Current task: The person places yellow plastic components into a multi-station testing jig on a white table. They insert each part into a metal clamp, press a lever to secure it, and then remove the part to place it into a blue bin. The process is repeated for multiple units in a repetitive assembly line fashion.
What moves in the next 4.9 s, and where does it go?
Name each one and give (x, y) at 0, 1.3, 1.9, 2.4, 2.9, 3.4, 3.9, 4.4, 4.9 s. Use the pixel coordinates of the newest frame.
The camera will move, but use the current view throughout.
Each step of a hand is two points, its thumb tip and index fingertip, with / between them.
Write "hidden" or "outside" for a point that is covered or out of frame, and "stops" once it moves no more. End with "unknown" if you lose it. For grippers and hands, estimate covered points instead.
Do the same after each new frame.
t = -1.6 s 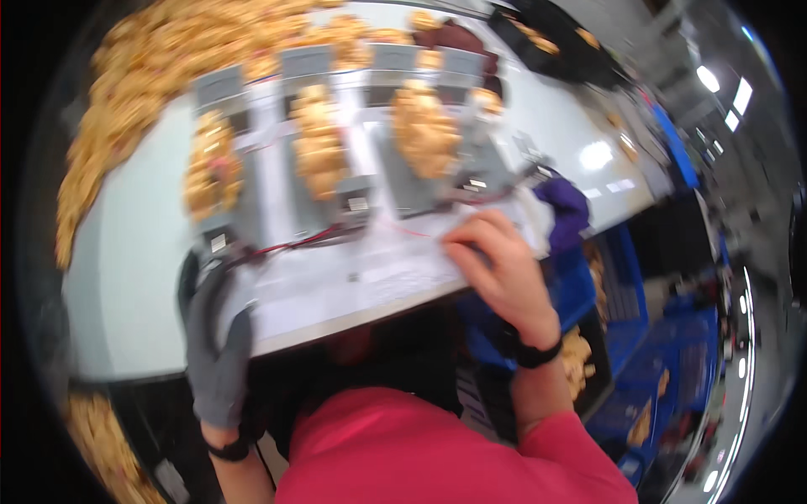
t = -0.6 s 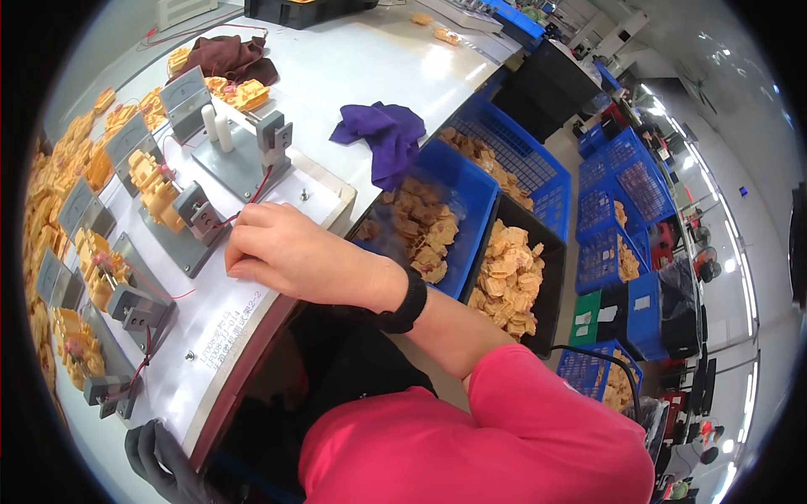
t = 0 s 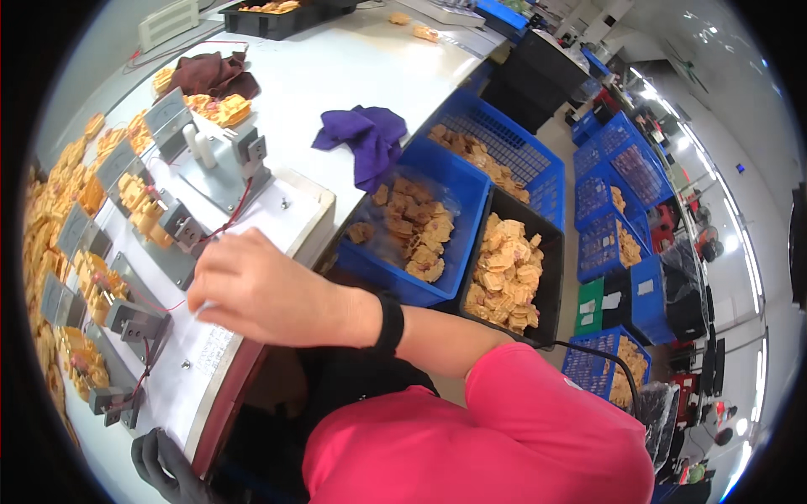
left hand: (160, 445)/(153, 435) (184, 437)/(172, 433) (179, 433)/(168, 432) (168, 444)/(160, 435) (151, 435)/(153, 435) (168, 441)/(157, 436) (178, 433)/(168, 432) stops
right hand: (208, 326)/(202, 312) (206, 350)/(202, 346) (203, 340)/(194, 334) (185, 344)/(179, 338) (175, 359)/(180, 350) (188, 353)/(184, 347) (199, 341)/(186, 338) (203, 347)/(192, 343) (203, 354)/(191, 349)

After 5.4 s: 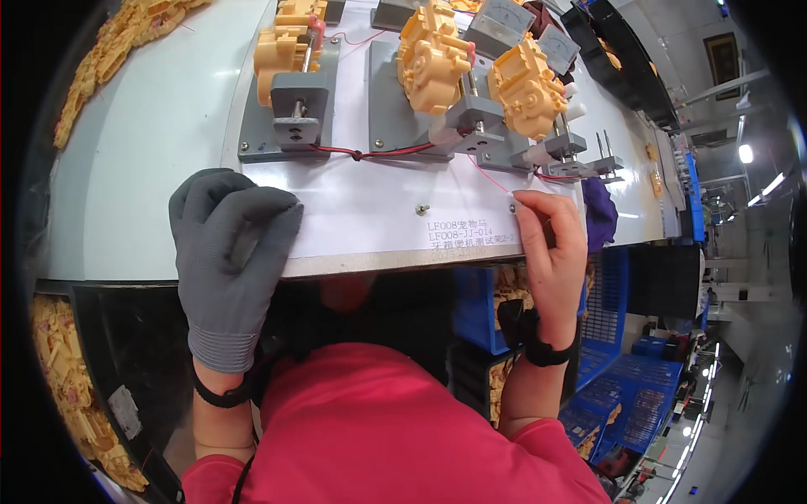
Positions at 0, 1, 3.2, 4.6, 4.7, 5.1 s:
right hand: (526, 210)/(526, 196) (523, 211)/(524, 203) (403, 224)/(416, 198) (295, 220)/(308, 160) (286, 222)/(298, 160) (261, 234)/(270, 154)

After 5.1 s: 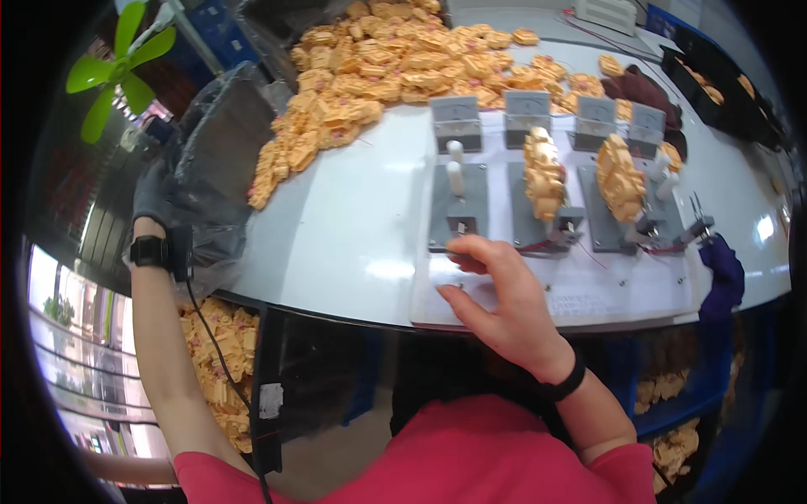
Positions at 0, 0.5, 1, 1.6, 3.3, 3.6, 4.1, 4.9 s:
yellow plastic gearbox: (543, 174) (543, 174) (543, 174) (543, 174) (543, 174) (543, 174) (543, 188) (642, 346)
left hand: (160, 166)/(163, 157) (445, 275)/(439, 229) (428, 281)/(423, 240) (426, 283)/(421, 244) (440, 280)/(438, 234) (424, 263)/(415, 209) (515, 181)/(565, 171) (633, 378)/(650, 246)
right hand: (446, 290)/(455, 246) (581, 299)/(587, 281) (554, 290)/(561, 285) (552, 295)/(559, 286) (600, 293)/(629, 261) (557, 271)/(587, 227) (550, 272)/(568, 230) (631, 377)/(665, 326)

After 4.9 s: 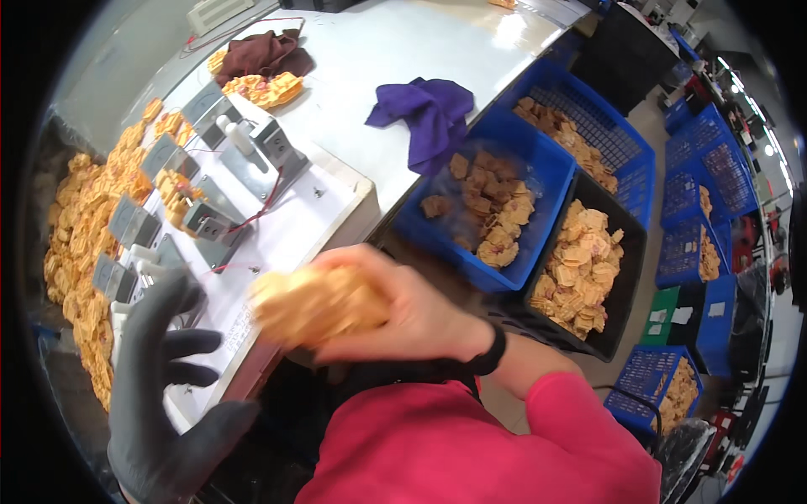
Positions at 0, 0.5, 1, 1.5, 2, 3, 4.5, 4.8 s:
left hand: (237, 403)/(166, 279) (145, 400)/(111, 350) (169, 403)/(154, 387) (194, 415)/(186, 392) (200, 416)/(189, 394) (128, 386)/(101, 350) (84, 347)/(69, 332) (113, 308)/(97, 296)
right hand: (338, 339)/(325, 260) (594, 149)/(594, 149) (300, 253)/(288, 239) (288, 257)/(283, 251) (290, 260)/(282, 252) (259, 249)/(251, 190) (319, 200)/(306, 172) (308, 209)/(297, 180)

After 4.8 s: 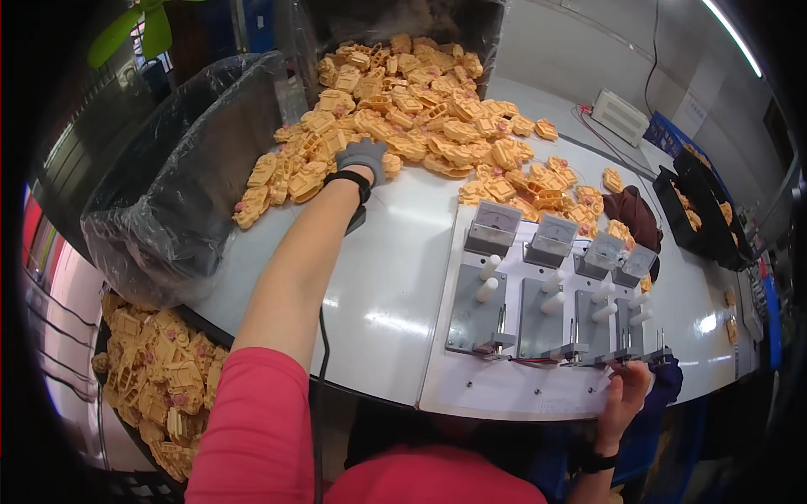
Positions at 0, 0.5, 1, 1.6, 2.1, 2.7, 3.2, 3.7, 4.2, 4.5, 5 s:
yellow plastic gearbox: hidden (343, 185) (388, 317) (416, 324) (417, 297) (425, 292) (450, 232) (438, 226) (498, 261) (503, 280) (489, 286)
left hand: (387, 180)/(381, 149) (335, 163)/(338, 144) (347, 311)/(381, 289) (391, 311)/(391, 286) (391, 279)/(409, 277) (400, 272)/(419, 278) (431, 215)/(435, 207) (416, 195)/(434, 217) (491, 294)/(507, 240) (483, 302)/(518, 273) (408, 261)/(419, 211)
right hand: (613, 380)/(628, 364) (610, 377)/(628, 358) (528, 394)/(547, 363) (483, 383)/(499, 346) (477, 397)/(492, 363) (477, 398)/(492, 364) (477, 396)/(490, 363) (475, 396)/(490, 362) (475, 397)/(490, 363) (474, 397)/(488, 363) (478, 381)/(487, 371)

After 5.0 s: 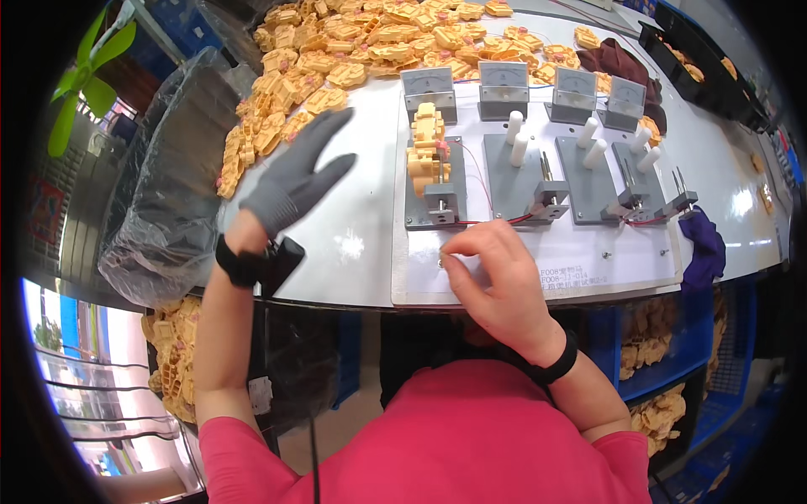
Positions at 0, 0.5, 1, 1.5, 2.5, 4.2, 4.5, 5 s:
yellow plastic gearbox: (298, 126) (306, 124) (320, 177) (279, 199) (366, 120) (521, 147) (519, 154) (519, 154)
left hand: (351, 160)/(349, 112) (337, 153)/(323, 126) (324, 191)/(319, 157) (255, 199)/(281, 180) (300, 127)/(385, 113) (498, 150)/(539, 143) (492, 161)/(551, 128) (310, 130)/(306, 96)
right hand: (450, 262)/(454, 247) (445, 266)/(450, 261) (444, 268)/(450, 262) (441, 267)/(447, 261) (562, 224)/(574, 198) (534, 258)/(547, 226) (540, 250)/(556, 214) (565, 247)/(575, 242)

